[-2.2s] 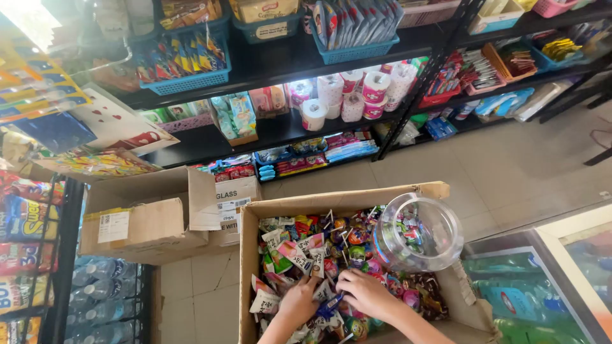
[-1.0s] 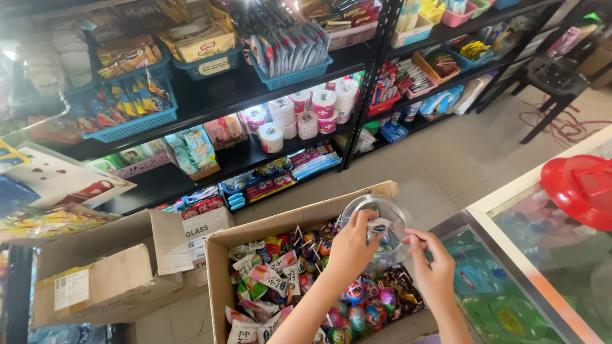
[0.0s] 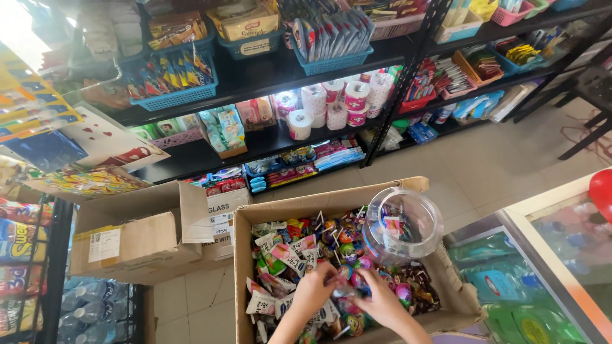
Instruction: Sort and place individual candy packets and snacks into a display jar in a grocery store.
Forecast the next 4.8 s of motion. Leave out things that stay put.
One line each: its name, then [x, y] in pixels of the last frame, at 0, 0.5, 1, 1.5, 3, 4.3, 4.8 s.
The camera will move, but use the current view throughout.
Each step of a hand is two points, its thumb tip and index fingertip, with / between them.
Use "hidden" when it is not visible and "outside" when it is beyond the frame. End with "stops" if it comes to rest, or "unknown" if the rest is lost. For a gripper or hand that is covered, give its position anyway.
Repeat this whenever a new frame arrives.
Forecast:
pink and white candy packet: [346, 290] [353, 275] [382, 264] [416, 232] hidden hidden hidden
pink and white candy packet: hidden [321, 295] [316, 284] [356, 234] hidden hidden hidden
white candy packet: hidden hidden hidden hidden [308, 266] [321, 252] [397, 221]
left hand: [337, 283]/[334, 275] [330, 320]/[327, 296] [315, 279]/[310, 266] [349, 238]/[341, 231] [311, 275]/[308, 267] [326, 257]/[312, 244] [405, 227]/[387, 208]
right hand: [351, 296]/[356, 270] [355, 290]/[358, 283] [385, 280]/[393, 263] [430, 246]/[441, 229] [318, 309]/[310, 293] [420, 234]/[439, 217] [441, 256]/[448, 245]

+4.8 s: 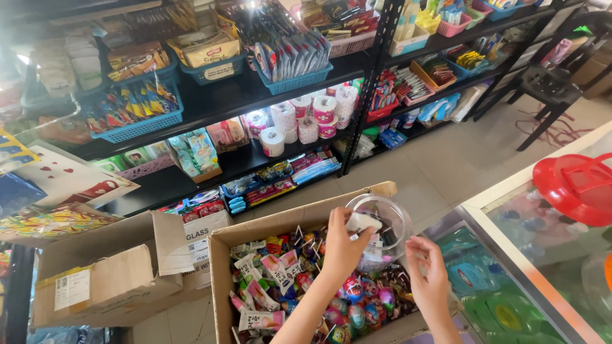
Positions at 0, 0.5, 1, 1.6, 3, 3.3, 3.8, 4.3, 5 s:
blue candy packet: [297, 311] [297, 311] [297, 299] [298, 286] hidden hidden hidden hidden hidden
white and blue candy packet: hidden hidden [305, 320] [328, 294] hidden hidden hidden hidden hidden
white candy packet with dark logo: hidden hidden hidden hidden hidden outside outside [295, 331] hidden
pink and white candy packet: hidden hidden hidden hidden hidden hidden hidden [287, 304] [326, 247]
left hand: [371, 229]/[352, 213] [318, 244]/[314, 235] [289, 310]/[298, 295] [306, 296]/[298, 276] [344, 246]/[339, 228] [288, 284]/[285, 274] [282, 314]/[284, 304] [283, 319]/[281, 292] [326, 250]/[307, 233]
right hand: [409, 252]/[414, 241] [347, 278]/[344, 269] [318, 330]/[315, 303] [344, 292]/[342, 283] [385, 255]/[383, 246] [312, 307]/[309, 289] outside/[288, 334] [317, 336]/[308, 325] [406, 242]/[414, 221]

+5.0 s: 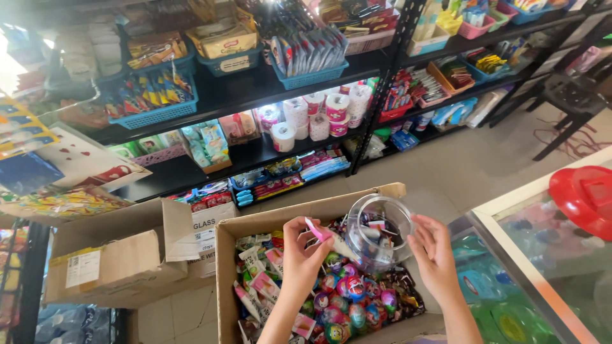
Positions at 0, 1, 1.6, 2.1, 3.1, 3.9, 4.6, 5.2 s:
pink and white candy packet: hidden [299, 323] [294, 321] [365, 265] [385, 228] [385, 228] [385, 228] hidden
white candy packet: hidden hidden hidden [288, 290] [368, 230] hidden hidden hidden
green and white candy packet: hidden hidden [278, 343] [278, 343] hidden [286, 343] [308, 298] [396, 232]
pink and white candy packet: hidden hidden hidden hidden hidden hidden [265, 285] [318, 245]
left hand: [330, 242]/[312, 224] [298, 279]/[297, 269] [273, 327]/[275, 324] [292, 296]/[289, 285] [374, 234]/[374, 220] [276, 316]/[281, 303] [278, 306]/[274, 286] [316, 252]/[304, 233]
right hand: [411, 239]/[420, 219] [317, 316]/[315, 302] [302, 325]/[301, 314] [366, 275]/[366, 263] [416, 257]/[411, 249] [305, 340]/[283, 337] [322, 302]/[322, 296] [405, 243]/[409, 227]

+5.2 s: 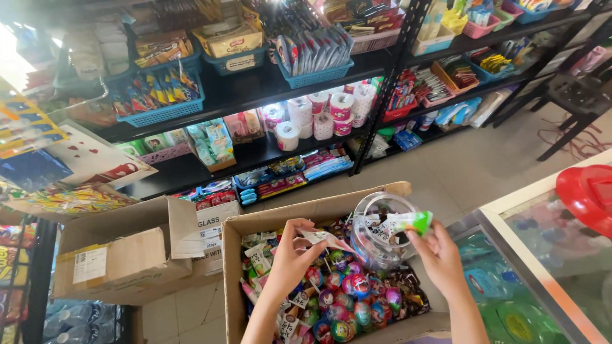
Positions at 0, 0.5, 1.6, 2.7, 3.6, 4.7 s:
pink and white candy packet: [325, 239] [384, 223] [386, 227] [386, 227] hidden hidden
pink and white candy packet: hidden hidden [259, 305] [277, 273] [390, 220] hidden
left hand: [324, 244]/[312, 227] [385, 230]/[366, 211] [251, 296]/[245, 289] [280, 276]/[272, 269] [379, 228]/[365, 209] [261, 324]/[257, 315]
right hand: [412, 237]/[415, 222] [418, 253]/[414, 243] [294, 334]/[280, 330] [378, 258]/[380, 237] [427, 237]/[425, 224] [298, 341]/[284, 341]

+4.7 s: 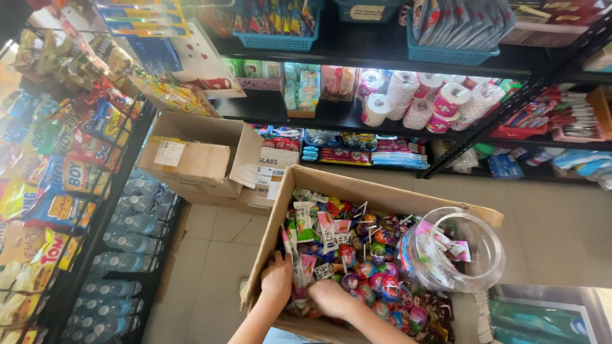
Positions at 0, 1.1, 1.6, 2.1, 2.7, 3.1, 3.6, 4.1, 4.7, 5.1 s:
brown and white candy packet: hidden [440, 246] [472, 245] hidden hidden hidden hidden hidden hidden hidden
white candy packet with dark logo: hidden hidden hidden hidden hidden [357, 265] [510, 249] [442, 235] hidden hidden
pink and white candy packet: hidden hidden hidden hidden [311, 264] [321, 272] [377, 235] [379, 226] [408, 227] [397, 216]
left hand: [285, 270]/[284, 261] [452, 259]/[447, 227] [426, 239]/[425, 210] [314, 261]/[313, 254] [308, 277]/[310, 272] [314, 279]/[311, 270] [379, 246]/[376, 233] [381, 234]/[380, 222] [411, 237]/[410, 220] [399, 226]/[398, 212]
right hand: [313, 303]/[299, 295] [514, 281]/[518, 270] [493, 271]/[491, 261] [341, 277]/[338, 265] [333, 276]/[321, 267] [357, 283]/[358, 264] [498, 259]/[536, 227] [442, 254]/[454, 244] [422, 230]/[434, 238] [432, 229]/[438, 230]

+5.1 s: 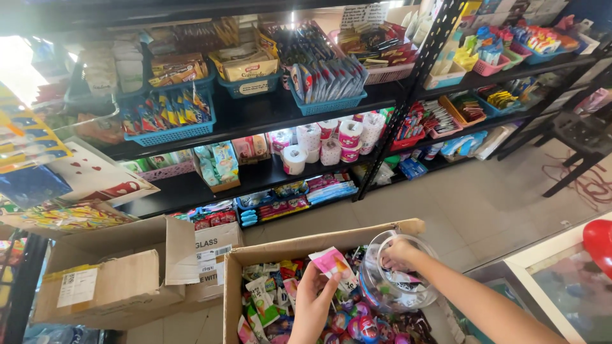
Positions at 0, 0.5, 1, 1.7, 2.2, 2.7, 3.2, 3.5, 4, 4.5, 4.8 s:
pink and white candy packet: [334, 268] [357, 257] [393, 249] [371, 265] [385, 268] [426, 284] [464, 337] outside outside outside outside
left hand: [338, 277]/[333, 263] [363, 268]/[359, 255] [400, 260]/[391, 247] [361, 265]/[373, 257] [383, 274]/[382, 251] [423, 294]/[422, 276] [462, 333]/[477, 327] [490, 336]/outside outside outside outside
right hand: [375, 255]/[381, 253] [403, 268]/[401, 266] [443, 275]/[440, 268] [400, 291]/[392, 268] [402, 288]/[410, 261] [441, 298]/[455, 278] [497, 322]/[488, 319] [536, 339]/[515, 343] outside outside outside

